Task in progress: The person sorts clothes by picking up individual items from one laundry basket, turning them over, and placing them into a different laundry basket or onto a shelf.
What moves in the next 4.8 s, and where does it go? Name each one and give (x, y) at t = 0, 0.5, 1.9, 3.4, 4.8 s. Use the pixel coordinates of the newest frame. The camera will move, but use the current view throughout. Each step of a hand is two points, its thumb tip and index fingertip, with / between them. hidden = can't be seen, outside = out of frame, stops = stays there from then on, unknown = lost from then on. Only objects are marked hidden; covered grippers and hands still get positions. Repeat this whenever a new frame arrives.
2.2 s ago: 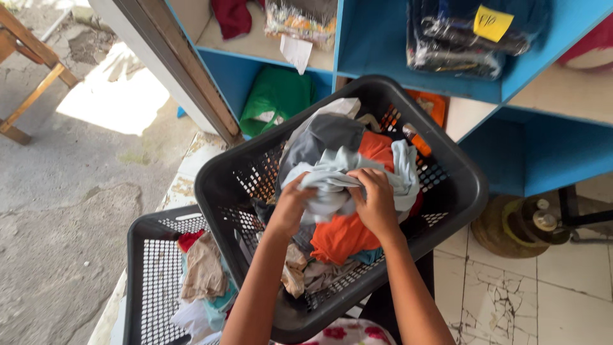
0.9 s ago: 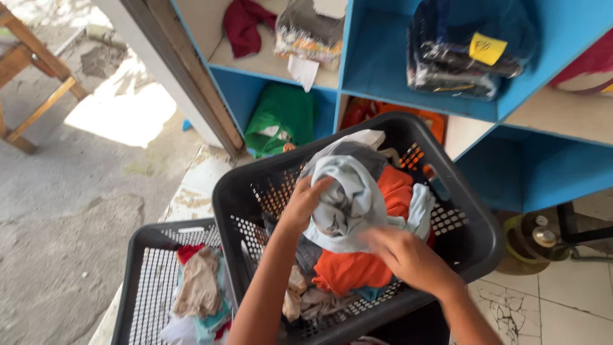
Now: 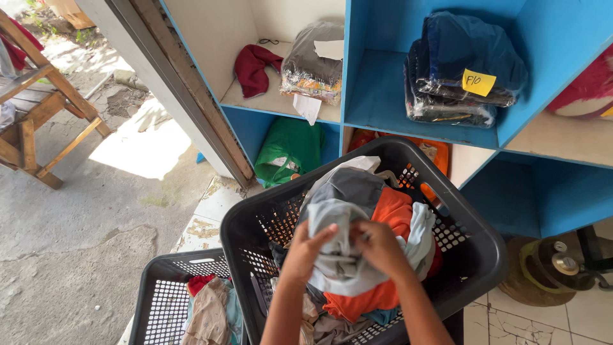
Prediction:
light blue printed shirt: (345, 244) (373, 218) (377, 239) (358, 228) (351, 232)
left hand: (334, 225)/(335, 220) (357, 230)/(340, 214) (357, 248)/(341, 221) (362, 237)/(333, 199) (320, 227)/(330, 222)
right hand: (354, 230)/(352, 220) (368, 205)/(369, 201) (395, 218)/(394, 207) (371, 234)/(373, 227) (373, 236)/(363, 232)

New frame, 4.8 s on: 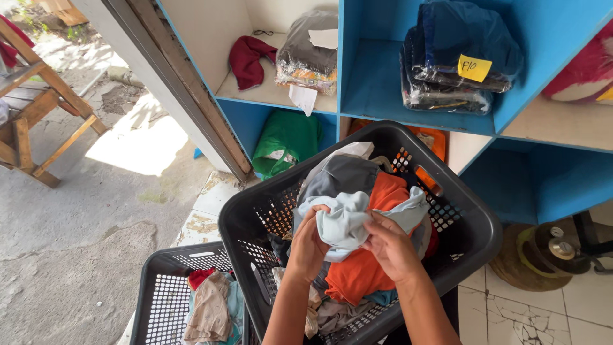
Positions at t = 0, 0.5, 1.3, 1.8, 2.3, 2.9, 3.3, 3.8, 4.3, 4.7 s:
light blue printed shirt: (349, 218) (350, 217) (357, 228) (326, 227) (335, 200) (344, 213) (326, 212) (378, 242) (319, 187) (312, 196)
left hand: (318, 215)/(327, 209) (354, 238)/(344, 219) (327, 218)/(325, 213) (292, 211)/(293, 213) (255, 198)/(225, 166) (317, 195)/(324, 202) (234, 184)/(247, 176) (350, 240)/(337, 197) (300, 143)/(312, 145) (293, 146)/(315, 154)
right hand: (370, 222)/(361, 218) (364, 225)/(367, 211) (380, 216)/(364, 215) (339, 259)/(338, 213) (374, 195)/(374, 183) (345, 241)/(367, 194) (404, 209)/(401, 199) (363, 184)/(350, 169) (342, 147)/(354, 121) (337, 191)/(334, 162)

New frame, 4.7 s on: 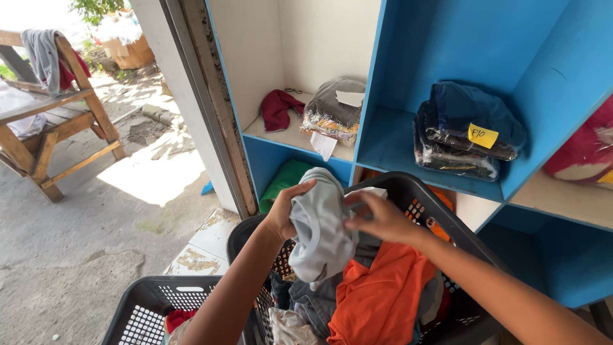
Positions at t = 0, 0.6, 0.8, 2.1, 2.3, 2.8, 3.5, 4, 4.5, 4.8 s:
light blue printed shirt: (321, 228) (339, 250) (355, 248) (368, 213) (377, 235) (356, 234) (340, 250) (363, 247) (366, 260) (348, 253)
left hand: (311, 180)/(328, 190) (321, 209)/(302, 196) (343, 237)/(325, 225) (325, 207)/(315, 185) (362, 215)/(343, 196) (321, 192)/(334, 195) (319, 205)/(331, 207) (336, 234)/(329, 218) (361, 230)/(351, 230) (320, 196)/(324, 209)
right hand: (346, 226)/(344, 201) (366, 193)/(354, 197) (367, 185)/(358, 191) (422, 146)/(418, 160) (400, 163)/(396, 178) (361, 209)/(363, 197) (349, 235)/(360, 234) (386, 199)/(376, 206) (366, 208)/(355, 216) (364, 245)/(357, 234)

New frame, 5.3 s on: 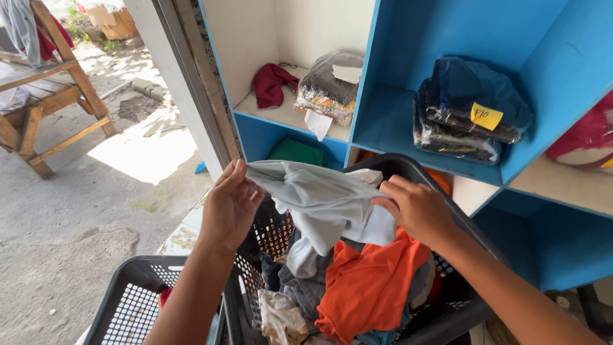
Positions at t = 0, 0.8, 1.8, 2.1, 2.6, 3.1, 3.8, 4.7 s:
light blue printed shirt: (324, 203) (327, 237) (331, 238) (339, 231) (327, 233) (338, 224) (350, 239) (353, 218)
left hand: (238, 162)/(241, 170) (320, 186)/(323, 198) (342, 216)/(341, 228) (324, 200)/(332, 205) (337, 215)/(344, 221) (347, 252)/(343, 229) (363, 216)/(361, 223) (367, 252)/(358, 206)
right hand: (371, 204)/(389, 197) (347, 210)/(350, 212) (358, 225)/(356, 226) (364, 241)/(364, 236) (353, 250)/(355, 234) (374, 218)/(383, 212) (389, 207)/(392, 206) (393, 209)/(402, 214)

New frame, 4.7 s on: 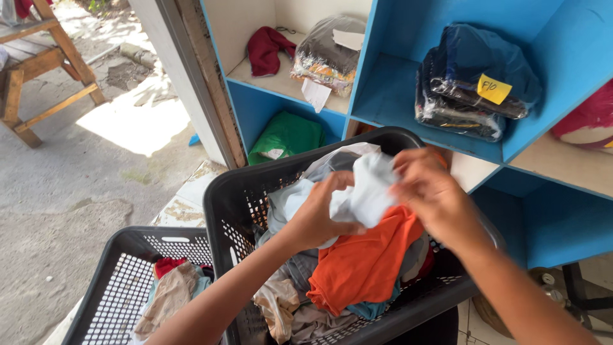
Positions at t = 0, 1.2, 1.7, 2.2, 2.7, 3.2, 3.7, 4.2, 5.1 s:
light blue printed shirt: (350, 196) (376, 175) (314, 178) (326, 185) (335, 171) (331, 190) (338, 197) (353, 200) (378, 141)
left hand: (362, 232)/(355, 184) (329, 201)/(330, 192) (324, 123)/(325, 115) (287, 182)/(288, 156) (268, 113)/(287, 90) (309, 114)/(291, 85) (348, 219)/(339, 214) (327, 210)/(328, 202) (252, 187)/(268, 174)
right hand: (393, 188)/(401, 195) (411, 141)/(411, 123) (331, 167)/(336, 124) (373, 139)/(378, 126) (377, 166)/(390, 141) (376, 125)/(379, 101) (352, 232)/(362, 223) (429, 193)/(435, 200) outside

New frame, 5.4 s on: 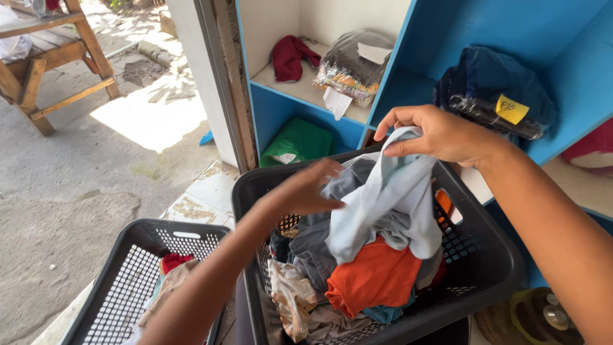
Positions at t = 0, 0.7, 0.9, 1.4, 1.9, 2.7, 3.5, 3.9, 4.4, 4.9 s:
light blue printed shirt: (388, 196) (406, 161) (426, 78) (368, 228) (352, 206) (208, 184) (84, 334) stops
orange garment: (375, 274) (375, 274) (375, 274) (375, 274) (375, 274) (375, 274) (375, 274) (375, 274) (375, 274) (390, 237)
left hand: (346, 206)/(342, 171) (306, 116)/(309, 104) (267, 45)/(257, 17) (288, 255)/(304, 244) (351, 246)/(335, 189) (190, 240)/(156, 210) (170, 286)/(127, 285) (208, 251)/(172, 223) (293, 253)/(295, 224) (358, 199)/(359, 188)
right hand: (386, 155)/(378, 142) (540, 117)/(523, 103) (588, 82)/(594, 34) (466, 260)/(410, 224) (379, 229)/(374, 203) (275, 119)/(258, 126) (187, 201)/(186, 186) (263, 200)/(257, 185) (341, 290)/(332, 266) (375, 247)/(378, 205)

